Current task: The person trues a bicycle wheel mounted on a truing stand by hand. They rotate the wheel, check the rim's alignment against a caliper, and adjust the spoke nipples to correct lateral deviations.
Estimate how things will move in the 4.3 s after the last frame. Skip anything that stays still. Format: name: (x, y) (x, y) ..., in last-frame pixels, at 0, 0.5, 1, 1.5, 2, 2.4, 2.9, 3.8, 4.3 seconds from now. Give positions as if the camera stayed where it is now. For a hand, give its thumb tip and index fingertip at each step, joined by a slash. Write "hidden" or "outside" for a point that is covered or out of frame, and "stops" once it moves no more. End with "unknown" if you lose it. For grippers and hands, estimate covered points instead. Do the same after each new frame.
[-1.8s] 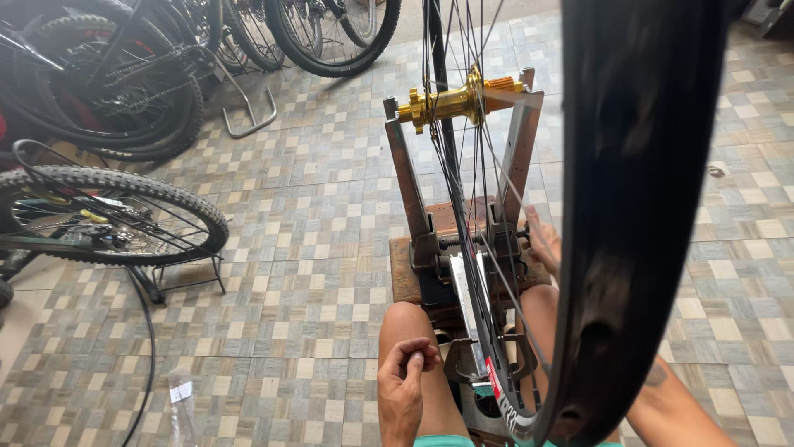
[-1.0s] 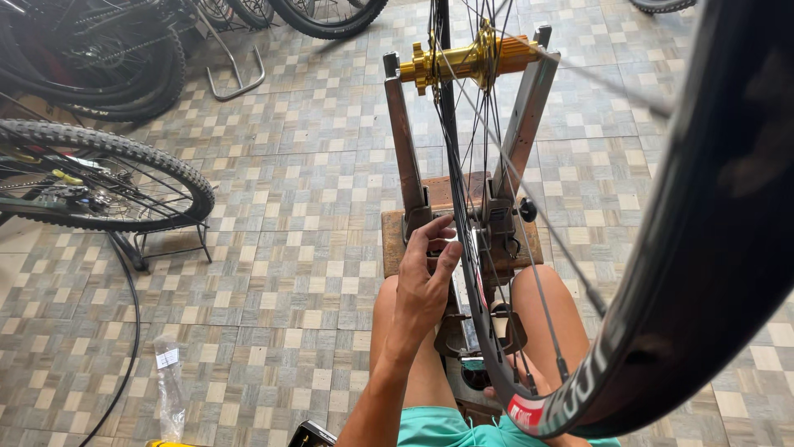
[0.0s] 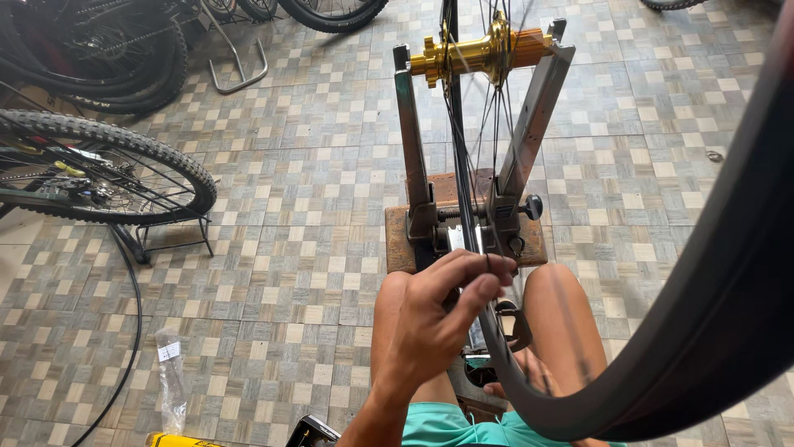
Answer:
left hand: (490, 282)/(504, 272) (399, 261)/(425, 259) (408, 261)/(432, 261) (425, 261)/(447, 261) (445, 260)/(466, 265) (451, 260)/(471, 261) (452, 247)/(451, 240) (479, 278)/(495, 268) (461, 247)/(457, 223)
right hand: (496, 381)/(511, 351) (489, 380)/(501, 352) (493, 376)/(504, 351) (497, 373)/(507, 352) (500, 371)/(508, 351) (506, 358)/(513, 342) (525, 297)/(531, 285) (530, 246)/(534, 238) (533, 235)/(534, 227)

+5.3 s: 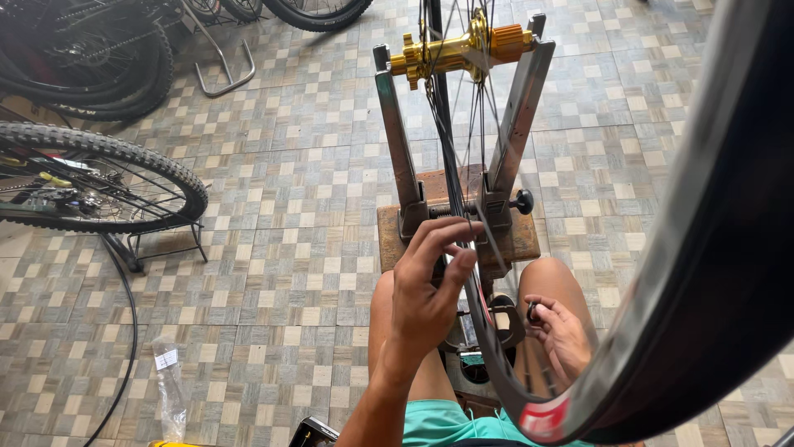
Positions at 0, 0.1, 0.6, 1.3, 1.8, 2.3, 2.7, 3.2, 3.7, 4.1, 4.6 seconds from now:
black bicycle wheel with gold hub: (452, 56) (448, 55) (454, 54) (454, 49) (453, 55) (449, 64) (412, 67) (426, 63) (434, 61) (439, 60) (426, 56)
small black loop spoke wrench: (533, 312) (529, 313) (540, 302) hidden hidden (596, 260) (613, 277) (618, 259) (582, 276) (562, 268) (527, 261)
left hand: (472, 250)/(476, 226) (462, 240)/(468, 220) (448, 242)/(451, 224) (457, 310)/(457, 306) (457, 313)/(459, 309) (444, 299)/(442, 278) (446, 254)/(454, 232) (461, 263)/(465, 244) (470, 266)/(472, 247) (485, 268)/(473, 244) (442, 254)/(466, 244)
right hand: (538, 304)/(529, 296) (538, 307)/(529, 299) (545, 306)/(540, 295) (501, 258)/(494, 256) (493, 257)/(510, 259) (483, 255)/(499, 265) (512, 285)/(517, 284) (511, 281)/(503, 267) (494, 280)/(485, 271) (480, 269)/(474, 261) (477, 293)/(478, 257)

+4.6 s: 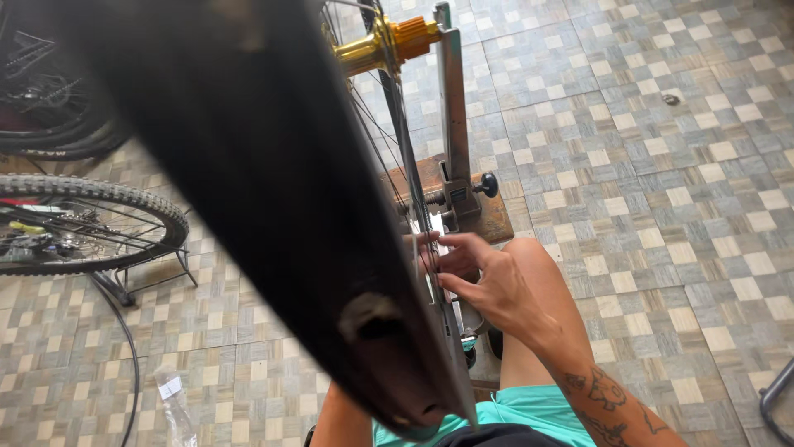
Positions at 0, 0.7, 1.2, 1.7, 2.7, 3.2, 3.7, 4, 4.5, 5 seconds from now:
black bicycle wheel with gold hub: (360, 55) (375, 47) (392, 35) (384, 43) (384, 37) (389, 42) (377, 43) (378, 41) (374, 45) (368, 52)
small black loop spoke wrench: (448, 244) (448, 225) (463, 242) (449, 247) (457, 209) (463, 223) (455, 230) (454, 238) (477, 224) (481, 244)
left hand: (407, 246)/(432, 233) (414, 229)/(417, 215) (449, 222)/(433, 189) (443, 222)/(432, 188) (442, 219)/(428, 183) (420, 214)/(420, 191) (442, 229)/(435, 203) (445, 237)/(443, 219) (451, 250)/(446, 228) (449, 258)/(446, 238)
right hand: (448, 279)/(446, 244) (459, 238)/(456, 228) (469, 262)/(468, 249) (454, 265)/(452, 255) (462, 221)/(458, 218) (467, 239)/(464, 229) (462, 248)/(461, 244) (458, 256)/(459, 251) (480, 239)/(476, 226) (480, 259)/(478, 248)

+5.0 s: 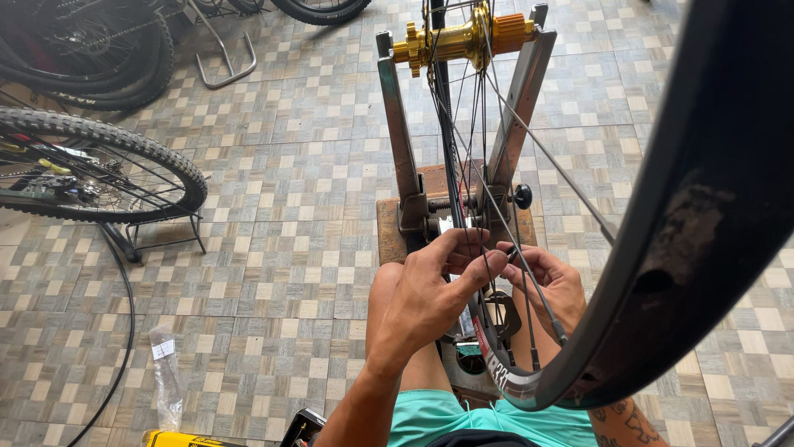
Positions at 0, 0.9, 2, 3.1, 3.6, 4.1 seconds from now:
small black loop spoke wrench: (511, 253) (517, 262) (506, 273) (507, 275) (500, 274) (493, 271)
left hand: (498, 258)/(489, 240) (454, 232)/(435, 211) (479, 261)/(493, 254) (463, 262)/(470, 264) (457, 267)/(465, 265) (455, 263)/(465, 261)
right hand: (509, 268)/(507, 257) (513, 277)/(511, 265) (507, 291)/(505, 283) (506, 293)/(503, 284) (500, 294)/(494, 283) (496, 292)/(490, 279)

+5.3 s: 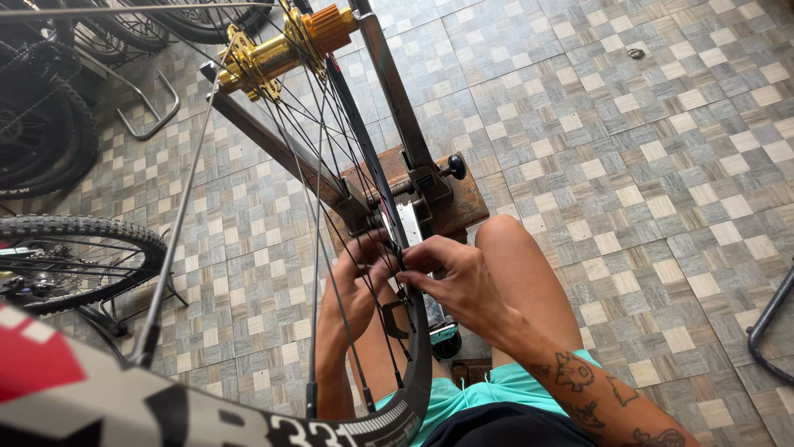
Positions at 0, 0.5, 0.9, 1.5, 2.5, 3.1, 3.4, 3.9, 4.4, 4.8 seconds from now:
black bicycle wheel with gold hub: (275, 57) (285, 55) (290, 58) (320, 41) (317, 32) (316, 33) (312, 28) (307, 36) (274, 54) (310, 35)
small black loop spoke wrench: (396, 258) (396, 254) (406, 235) (426, 259) (411, 257) (435, 231) (439, 235) (443, 238) stops
left hand: (390, 261)/(384, 237) (414, 252)/(391, 255) (391, 238)/(393, 230) (407, 230)/(399, 201) (406, 226)/(399, 196) (387, 216)/(367, 193) (370, 218)/(383, 203) (394, 230)/(393, 212) (396, 263)/(402, 251) (393, 222)/(396, 211)
right hand: (403, 278)/(406, 261) (412, 268)/(415, 236) (416, 251)/(413, 242) (433, 275)/(423, 267) (416, 257)/(406, 250) (439, 238)/(440, 234) (444, 240)/(446, 237) (448, 244)/(450, 239) stops

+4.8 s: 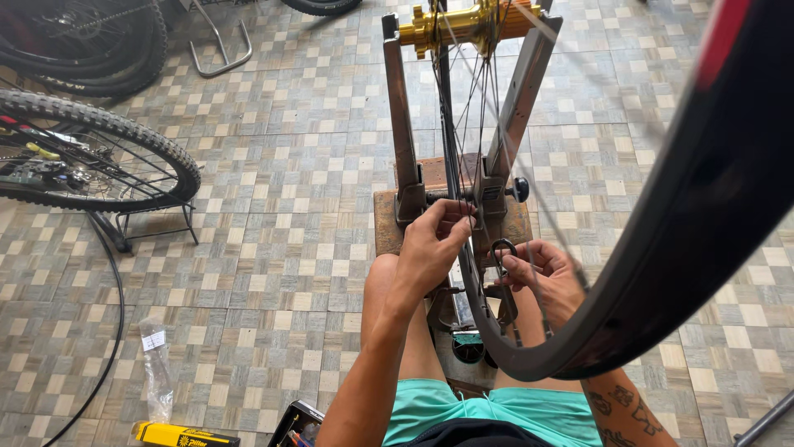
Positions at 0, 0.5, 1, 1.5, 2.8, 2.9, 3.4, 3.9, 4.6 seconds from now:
black bicycle wheel with gold hub: (460, 26) (458, 27) (456, 28) (454, 25) (463, 26) (460, 27) (434, 33) (434, 32) (456, 23)
small black loop spoke wrench: (504, 253) (504, 255) (503, 255) (503, 254) (493, 249) (494, 250) (476, 259) (470, 264) (490, 216)
left hand: (468, 218)/(469, 211) (447, 203)/(438, 192) (452, 204)/(451, 185) (478, 226)/(484, 208) (460, 223)/(459, 210) (460, 226)/(458, 209) (459, 221)/(456, 195) (467, 258)/(461, 248) (453, 224)/(452, 203)
right hand: (507, 257)/(506, 254) (510, 260)/(508, 255) (511, 260)/(509, 256) (508, 260)/(504, 254) (499, 263)/(493, 257) (501, 264)/(495, 258) (479, 276)/(474, 266) (472, 277)/(482, 247) (497, 231)/(493, 225)

